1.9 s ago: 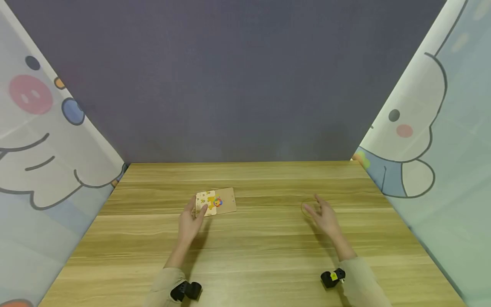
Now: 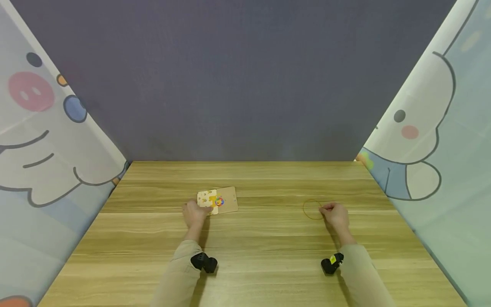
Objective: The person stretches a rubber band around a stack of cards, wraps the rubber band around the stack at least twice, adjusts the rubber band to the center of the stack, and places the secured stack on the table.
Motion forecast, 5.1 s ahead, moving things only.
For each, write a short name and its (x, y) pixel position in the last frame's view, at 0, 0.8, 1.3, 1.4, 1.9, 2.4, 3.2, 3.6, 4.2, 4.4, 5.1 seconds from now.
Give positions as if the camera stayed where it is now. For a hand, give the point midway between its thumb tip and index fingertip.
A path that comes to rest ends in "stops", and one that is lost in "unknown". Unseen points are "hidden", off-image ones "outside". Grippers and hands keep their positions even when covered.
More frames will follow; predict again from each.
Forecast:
stack of yellow and tan cartoon cards: (218, 200) (218, 201) (219, 200) (219, 202) (219, 202) (226, 206) (250, 208) (259, 201) (265, 196) (265, 198) (271, 217)
thin yellow rubber band: (314, 210) (314, 210) (313, 210) (312, 211) (315, 211) (316, 211) (303, 208) (296, 207) (291, 204) (291, 204) (292, 219)
left hand: (203, 211) (202, 211) (205, 211) (205, 211) (199, 207) (207, 212) (230, 214) (238, 208) (245, 203) (246, 205) (251, 217)
right hand: (325, 214) (328, 214) (325, 209) (324, 207) (320, 204) (319, 206) (305, 207) (299, 203) (292, 200) stops

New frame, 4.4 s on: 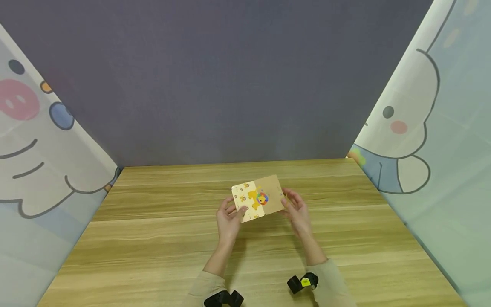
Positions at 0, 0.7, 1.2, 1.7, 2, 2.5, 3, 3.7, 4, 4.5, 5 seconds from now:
stack of yellow and tan cartoon cards: (259, 198) (264, 216) (264, 227) (263, 231) (263, 233) (264, 239) (265, 238) (259, 226) (257, 223) (254, 215) (251, 212)
thin yellow rubber band: (284, 202) (286, 218) (284, 225) (282, 224) (283, 226) (282, 233) (281, 236) (276, 225) (275, 219) (272, 212) (269, 210)
left hand: (239, 205) (245, 217) (244, 223) (244, 226) (245, 227) (247, 232) (246, 231) (237, 223) (235, 222) (231, 219) (228, 218)
right hand: (284, 198) (282, 199) (281, 196) (278, 190) (275, 193) (284, 210) (288, 217) (275, 217) (274, 217) (270, 213) (271, 217)

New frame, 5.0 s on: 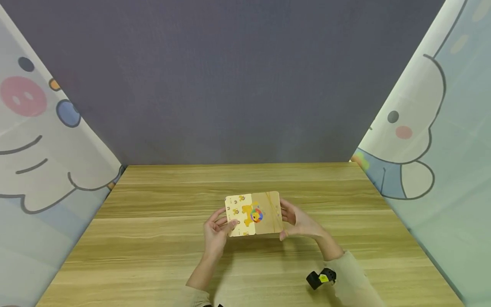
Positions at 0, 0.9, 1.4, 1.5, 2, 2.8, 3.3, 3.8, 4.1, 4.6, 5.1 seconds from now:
stack of yellow and tan cartoon cards: (254, 213) (256, 210) (258, 203) (258, 202) (258, 202) (258, 204) (257, 204) (260, 205) stops
thin yellow rubber band: (272, 211) (271, 209) (273, 201) (274, 200) (273, 200) (271, 202) (270, 202) (271, 203) stops
left hand: (231, 219) (233, 214) (235, 207) (235, 206) (235, 205) (235, 206) (234, 206) (237, 208) stops
right hand: (274, 219) (278, 214) (281, 215) (282, 216) (280, 218) (269, 224) (271, 223) (265, 226) (272, 225) (265, 227) (269, 236)

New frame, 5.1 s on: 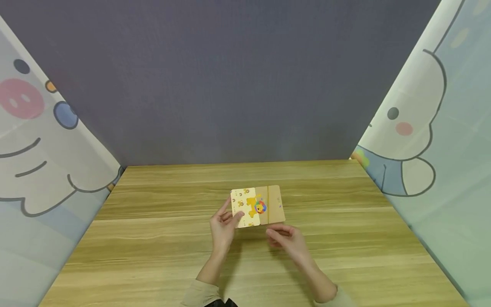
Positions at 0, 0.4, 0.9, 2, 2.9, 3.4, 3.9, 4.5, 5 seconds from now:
stack of yellow and tan cartoon cards: (258, 206) (256, 208) (257, 210) (259, 211) (263, 211) (264, 211) (267, 215) (264, 214) (258, 208)
thin yellow rubber band: (268, 206) (267, 207) (268, 209) (269, 210) (272, 211) (272, 211) (273, 215) (271, 214) (265, 208)
left hand: (235, 208) (234, 209) (235, 211) (237, 212) (242, 212) (241, 211) (244, 214) (241, 215) (234, 210)
right hand: (268, 235) (277, 224) (277, 199) (271, 196) (271, 195) (269, 192) (267, 199) (271, 191) (283, 196)

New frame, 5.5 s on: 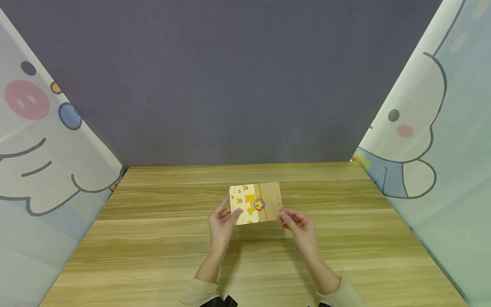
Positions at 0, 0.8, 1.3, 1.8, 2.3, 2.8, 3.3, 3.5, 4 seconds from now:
stack of yellow and tan cartoon cards: (256, 203) (257, 203) (259, 204) (260, 203) (262, 205) (262, 205) (262, 208) (262, 209) (265, 213)
thin yellow rubber band: (263, 202) (263, 202) (264, 203) (264, 203) (264, 204) (264, 205) (265, 207) (265, 208) (268, 212)
left hand: (234, 205) (234, 205) (237, 205) (237, 206) (239, 207) (239, 208) (240, 209) (241, 210) (243, 214)
right hand: (285, 219) (268, 227) (259, 228) (265, 226) (259, 226) (263, 235) (270, 232) (271, 223) (272, 197)

